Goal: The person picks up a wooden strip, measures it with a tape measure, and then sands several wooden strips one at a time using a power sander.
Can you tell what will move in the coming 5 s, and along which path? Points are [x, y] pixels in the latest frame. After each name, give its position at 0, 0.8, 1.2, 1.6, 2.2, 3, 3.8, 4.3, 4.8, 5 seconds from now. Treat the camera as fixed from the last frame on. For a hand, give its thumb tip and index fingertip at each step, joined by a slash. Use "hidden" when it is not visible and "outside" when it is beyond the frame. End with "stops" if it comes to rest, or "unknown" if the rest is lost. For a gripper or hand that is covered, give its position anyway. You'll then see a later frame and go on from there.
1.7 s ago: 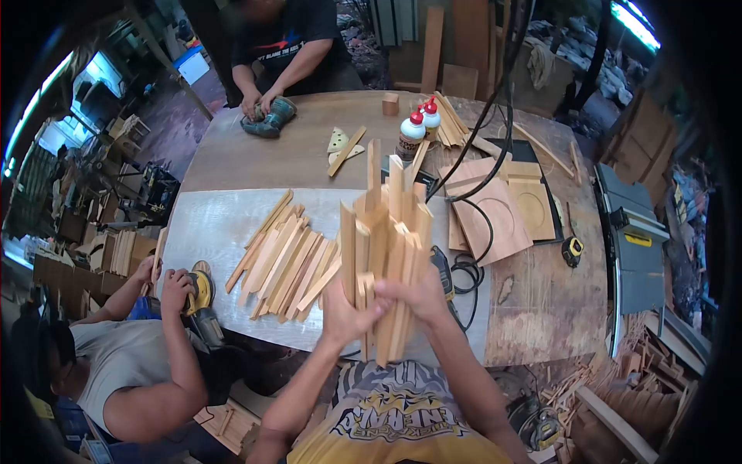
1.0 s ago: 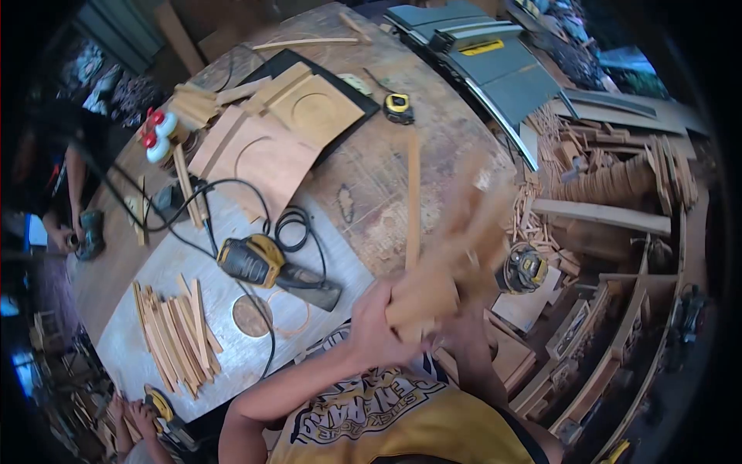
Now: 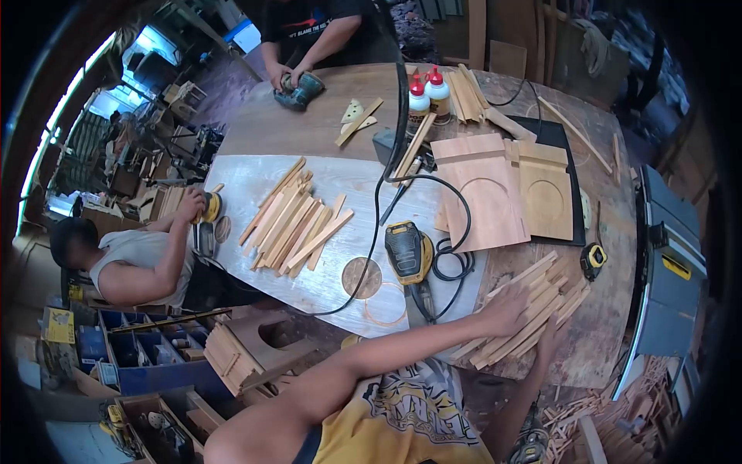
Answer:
few thin wooden strips: [414, 146] [414, 143] [416, 149] [324, 123] [354, 114] [328, 214] [323, 228] [330, 225] [345, 227] [387, 270]
thin wooden strip: [359, 122] [359, 122] [359, 122] [359, 122] [361, 116] [256, 221] [266, 228] [283, 219] [330, 230] [375, 253]
left hand: [522, 314]/[525, 284] [406, 178]/[395, 170] [400, 180]/[395, 176] [323, 156]/[321, 158] [346, 136]/[339, 135] [292, 252]/[279, 257] [260, 268]/[282, 278] [270, 271]/[289, 270] [328, 294]/[332, 301] [377, 333]/[378, 330]
right hand: [556, 311]/[567, 313] [529, 343]/[541, 344] [515, 374]/[519, 376] [515, 364]/[521, 364] [513, 359]/[519, 359] [317, 250]/[338, 232] [308, 236]/[313, 225] [308, 240]/[324, 215] [326, 264]/[341, 244] [363, 302]/[391, 277]

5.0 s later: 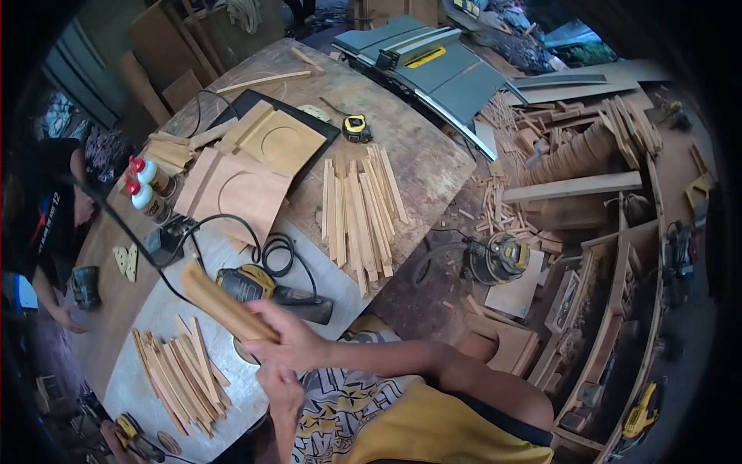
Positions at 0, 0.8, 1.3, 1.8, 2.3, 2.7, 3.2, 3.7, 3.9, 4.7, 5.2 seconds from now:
bundle of wooden strips: [362, 215] [367, 205] [365, 208] [369, 201] stops
yellow and black power sander: [264, 292] [264, 292] [264, 292] [264, 292] [264, 292] [264, 292] [248, 289] [258, 286] [251, 284] [301, 306] [300, 306]
left hand: [294, 351]/[295, 349] [386, 210]/[346, 216] [379, 216]/[333, 216] [353, 219]/[322, 215] [342, 200]/[330, 199] [358, 281]/[358, 279] [222, 348]/[202, 342] [269, 373]/[273, 363] [239, 370]/[240, 362] [211, 376]/[194, 369] [220, 394]/[224, 390]
right hand: [248, 345]/[240, 309] [377, 185]/[383, 177] [406, 198]/[406, 184] [425, 222]/[431, 200] [406, 210]/[403, 199] [405, 211]/[404, 206] [229, 302]/[222, 284] [234, 305]/[212, 277] [234, 307]/[207, 282] [284, 331]/[262, 306] [283, 331]/[264, 304]

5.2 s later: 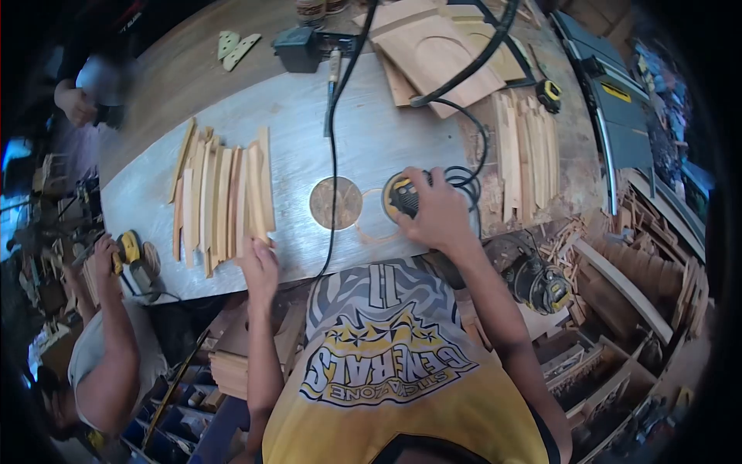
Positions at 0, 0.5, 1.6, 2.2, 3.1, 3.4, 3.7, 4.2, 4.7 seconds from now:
yellow and black power sander: [412, 200] [431, 197] [446, 202] [446, 190] [434, 234] [434, 228] [427, 226] [432, 178] [448, 174]
pale grooved wooden strip: [257, 197] [372, 229] [381, 199] [388, 232] [397, 230] [395, 230] [393, 229] [392, 236] [380, 220]
left hand: [261, 238]/[267, 236] [362, 270]/[360, 261] [372, 224]/[370, 220] [384, 260]/[389, 275] [393, 265]/[391, 271] [393, 266]/[393, 272] [394, 267]/[393, 273] [392, 272]/[393, 279] [384, 260]/[391, 264]
right hand: [402, 213]/[406, 173] [427, 210]/[433, 169] [447, 220]/[456, 163] [460, 204]/[456, 158] [434, 267]/[409, 239] [435, 261]/[410, 233] [431, 259]/[404, 233] [425, 200]/[405, 166] [458, 163]/[437, 137]

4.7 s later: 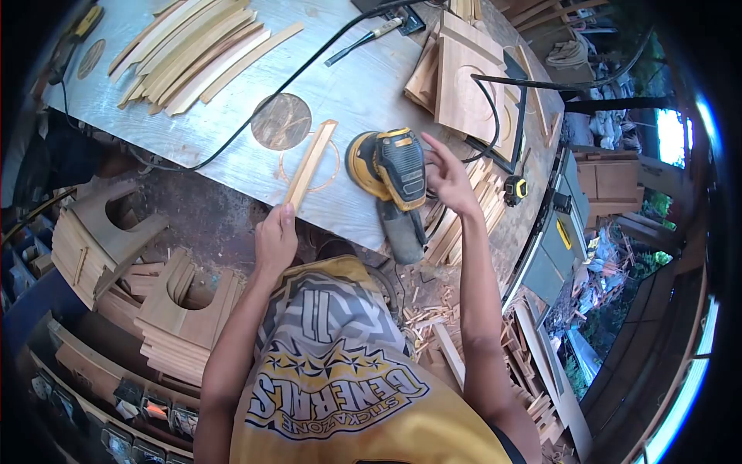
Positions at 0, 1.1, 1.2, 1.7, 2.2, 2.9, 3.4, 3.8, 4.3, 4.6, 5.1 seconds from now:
yellow and black power sander: [392, 180] [325, 207] [329, 207] [327, 208] [327, 190] [381, 148] [356, 165] [348, 162] [327, 193] [327, 197] [333, 219]
pale grooved wooden strip: [308, 168] [303, 195] [302, 191] [302, 185] [301, 184] [301, 177] [299, 174] [298, 174] [295, 203] [300, 210] [300, 186]
left hand: [288, 204]/[289, 215] [281, 216]/[281, 232] [281, 215]/[281, 231] [283, 208]/[283, 224] [280, 210]/[282, 221] [280, 207]/[281, 223] [280, 205]/[279, 220] [280, 205]/[277, 220] [272, 214]/[283, 223] [275, 230]/[284, 239] [281, 221]/[289, 226]
right hand: [421, 169]/[418, 137] [317, 220]/[312, 171] [322, 221]/[312, 172] [325, 225]/[309, 178] [319, 204]/[318, 151] [360, 140]/[378, 97] [333, 167]/[342, 120] [324, 166]/[334, 116] [310, 200]/[301, 155] [305, 208]/[310, 157] [313, 228]/[316, 174]

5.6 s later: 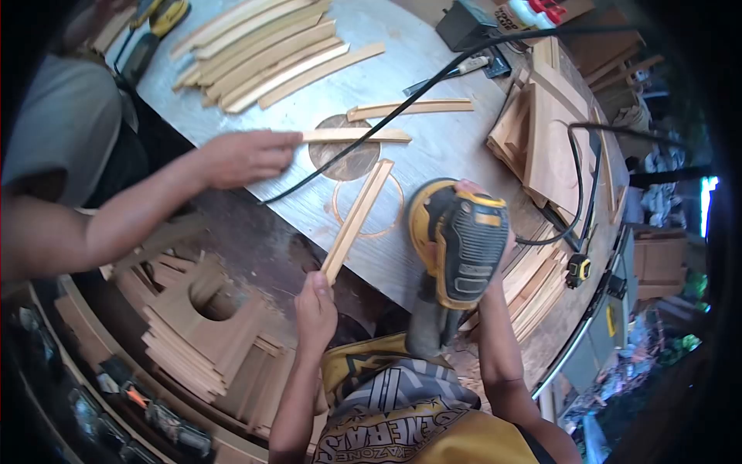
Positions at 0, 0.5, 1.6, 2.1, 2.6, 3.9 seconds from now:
yellow and black power sander: [457, 253] [491, 312] [490, 295] [401, 287] [419, 283] [417, 278]
pale grooved wooden strip: [356, 223] [381, 221] [353, 265] [346, 266] [361, 253] [357, 261]
left hand: [320, 272]/[328, 283] [378, 269]/[356, 287] [322, 277]/[314, 284] [327, 271]/[323, 279] [331, 267]/[325, 280] [334, 272]/[329, 282]
right hand: [435, 230]/[464, 190] [499, 280]/[503, 255] [466, 277]/[496, 226] [415, 241]/[384, 228] [394, 272]/[411, 228] [405, 252]/[416, 219]

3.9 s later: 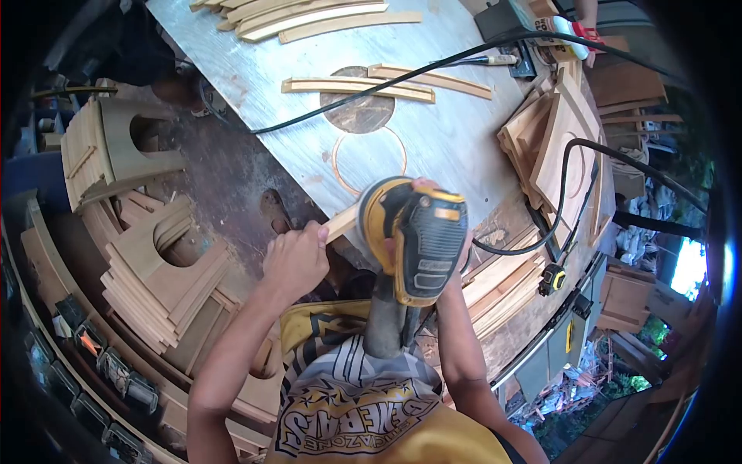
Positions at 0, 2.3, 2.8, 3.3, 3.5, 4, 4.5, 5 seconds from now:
yellow and black power sander: [413, 246] hidden hidden hidden [423, 186] [436, 165] stops
pale grooved wooden strip: [347, 219] hidden hidden hidden outside outside outside outside

